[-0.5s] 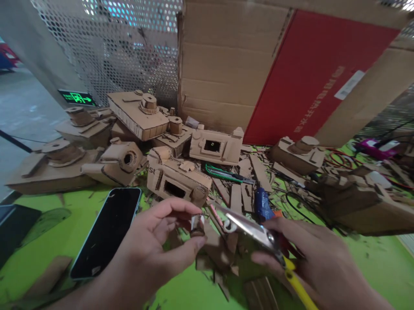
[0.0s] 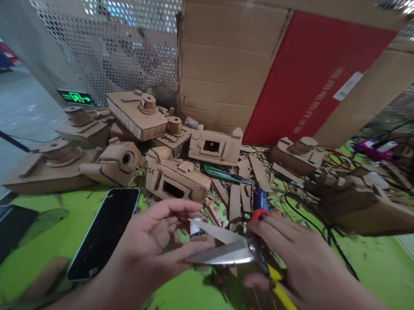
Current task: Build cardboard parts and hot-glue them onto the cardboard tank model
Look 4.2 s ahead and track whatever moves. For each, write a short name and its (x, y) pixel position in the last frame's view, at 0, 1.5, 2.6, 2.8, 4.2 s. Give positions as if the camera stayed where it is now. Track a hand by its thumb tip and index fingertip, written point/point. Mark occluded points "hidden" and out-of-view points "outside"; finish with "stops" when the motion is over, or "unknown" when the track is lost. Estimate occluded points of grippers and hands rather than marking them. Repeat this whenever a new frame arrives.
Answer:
scissors with red and yellow handles: (254, 250) (254, 251) (256, 245) (253, 246) (239, 294)
small white and brown cardboard cylinder: (195, 228) (198, 232) (198, 223) (199, 227) (180, 203)
left hand: (210, 239)/(200, 209) (211, 248)/(200, 221) (206, 233)/(203, 206) (209, 247)/(200, 218) (177, 199)/(183, 188)
right hand: (244, 263)/(244, 232) (245, 259)/(254, 253) (248, 251)/(247, 233) (245, 259)/(245, 238) (280, 302)/(260, 300)

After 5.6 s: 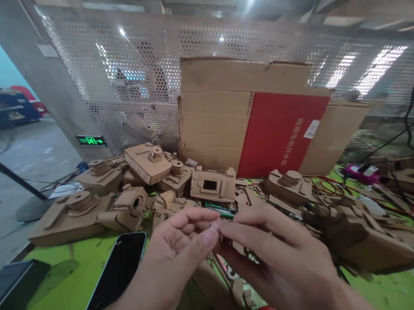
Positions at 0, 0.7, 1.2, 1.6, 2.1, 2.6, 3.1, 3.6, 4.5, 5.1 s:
small white and brown cardboard cylinder: (217, 232) (215, 228) (210, 219) (213, 218) (216, 231) (219, 234) (220, 236) (220, 235) (184, 198) (180, 193)
blue hot glue gun: (262, 246) (262, 246) (262, 246) (262, 246) (262, 246) (262, 246) (262, 246) (262, 246) (262, 246) (275, 256)
left hand: (221, 226)/(219, 215) (221, 232)/(224, 223) (214, 225)/(213, 208) (212, 220)/(212, 205) (220, 224)/(219, 212) (224, 228)/(224, 216) (224, 230)/(224, 211) (225, 227)/(224, 212) (183, 184)/(193, 198) (179, 181)/(185, 194)
right hand: (225, 240)/(218, 235) (226, 237)/(215, 221) (219, 239)/(219, 208) (223, 227)/(218, 210) (221, 237)/(212, 221) (215, 249)/(212, 221) (217, 248)/(211, 223) (220, 239)/(211, 225) (260, 234)/(257, 225) (299, 272)/(288, 264)

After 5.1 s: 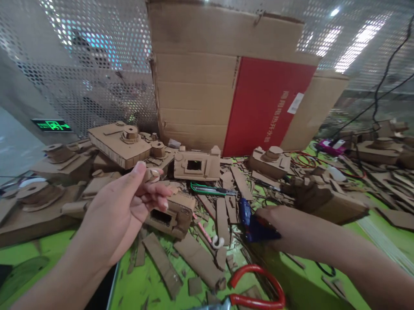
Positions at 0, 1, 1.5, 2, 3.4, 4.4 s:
small white and brown cardboard cylinder: (153, 176) (166, 186) (196, 206) (203, 211) (201, 209) hidden
blue hot glue gun: (254, 226) (250, 187) (251, 202) (245, 214) (239, 211) (240, 220)
left hand: (151, 162)/(158, 176) (174, 183)/(171, 177) (202, 205)/(203, 202) (209, 209)/(207, 201) (193, 209)/(205, 203) (194, 207)/(203, 200)
right hand: (273, 236)/(265, 231) (245, 192)/(233, 200) (239, 215)/(240, 219) (231, 227)/(230, 226) (226, 226)/(225, 236) (222, 230)/(218, 248)

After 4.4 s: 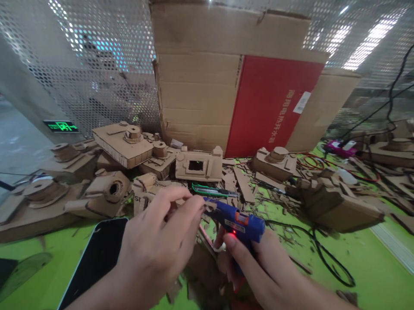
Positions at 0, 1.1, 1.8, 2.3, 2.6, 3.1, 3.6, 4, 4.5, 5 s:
small white and brown cardboard cylinder: hidden hidden hidden (190, 205) (194, 208) (200, 213) hidden hidden hidden hidden
blue hot glue gun: (238, 223) (239, 223) (232, 237) (237, 218) (233, 229) (230, 218) (225, 227) (230, 216) (299, 168) (286, 173)
left hand: (192, 207)/(202, 201) (197, 214)/(210, 212) (190, 203)/(199, 199) (190, 200)/(197, 199) (190, 204)/(201, 202) (197, 208)/(206, 205) (187, 195)/(192, 194) (192, 201)/(196, 200) (254, 198)/(252, 191) (243, 209)/(253, 198)
right hand: (222, 232)/(218, 251) (225, 238)/(220, 248) (225, 247)/(223, 255) (234, 227)/(226, 221) (233, 232)/(222, 218) (238, 222)/(226, 210) (236, 231)/(220, 217) (239, 218)/(229, 207) (283, 172)/(274, 170) (270, 181)/(266, 175)

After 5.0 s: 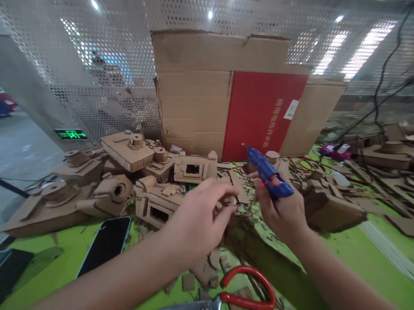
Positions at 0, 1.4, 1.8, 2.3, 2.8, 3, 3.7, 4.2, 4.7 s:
small white and brown cardboard cylinder: hidden (181, 207) (180, 205) (181, 206) (181, 206) (180, 205) (188, 197) hidden hidden
blue hot glue gun: (269, 175) (237, 219) (238, 217) (237, 223) (238, 226) (238, 219) (238, 204) (236, 203) (235, 203)
cardboard tank turret model with black lettering: (160, 201) (160, 201) (160, 201) (160, 201) (160, 201) (160, 201) (160, 201) (160, 201) (167, 193)
left hand: (230, 207)/(238, 197) (179, 203)/(181, 198) (178, 202)/(180, 197) (179, 202)/(181, 196) (179, 202)/(180, 196) (180, 202)/(182, 197) (181, 200)/(189, 193) (179, 205)/(192, 200) (181, 220)/(190, 210)
right hand: (255, 182)/(253, 177) (232, 237)/(245, 247) (228, 233)/(239, 242) (230, 240)/(240, 246) (232, 240)/(241, 249) (233, 230)/(242, 244) (231, 213)/(241, 230) stops

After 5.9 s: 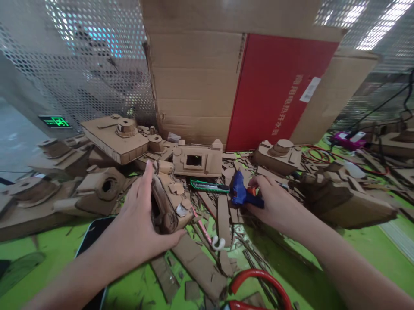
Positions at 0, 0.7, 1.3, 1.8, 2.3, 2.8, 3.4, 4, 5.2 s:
small white and brown cardboard cylinder: hidden (217, 251) (234, 227) (223, 240) (220, 237) (219, 231) (182, 206) stops
cardboard tank turret model with black lettering: (169, 197) (190, 219) (189, 214) (191, 218) (191, 214) (188, 212) (177, 192) (164, 199) (164, 199)
left hand: (181, 222)/(149, 161) (194, 247)/(177, 178) (196, 241)/(170, 173) (202, 244)/(174, 175) (197, 244)/(174, 173) (194, 240)/(174, 172) (194, 222)/(164, 165) (147, 226)/(141, 196) unknown
right hand: (250, 200)/(250, 190) (221, 268)/(214, 243) (233, 238)/(229, 223) (223, 251)/(220, 234) (231, 248)/(217, 228) (229, 246)/(218, 219) (237, 221)/(228, 196) (241, 217)/(230, 216) unknown

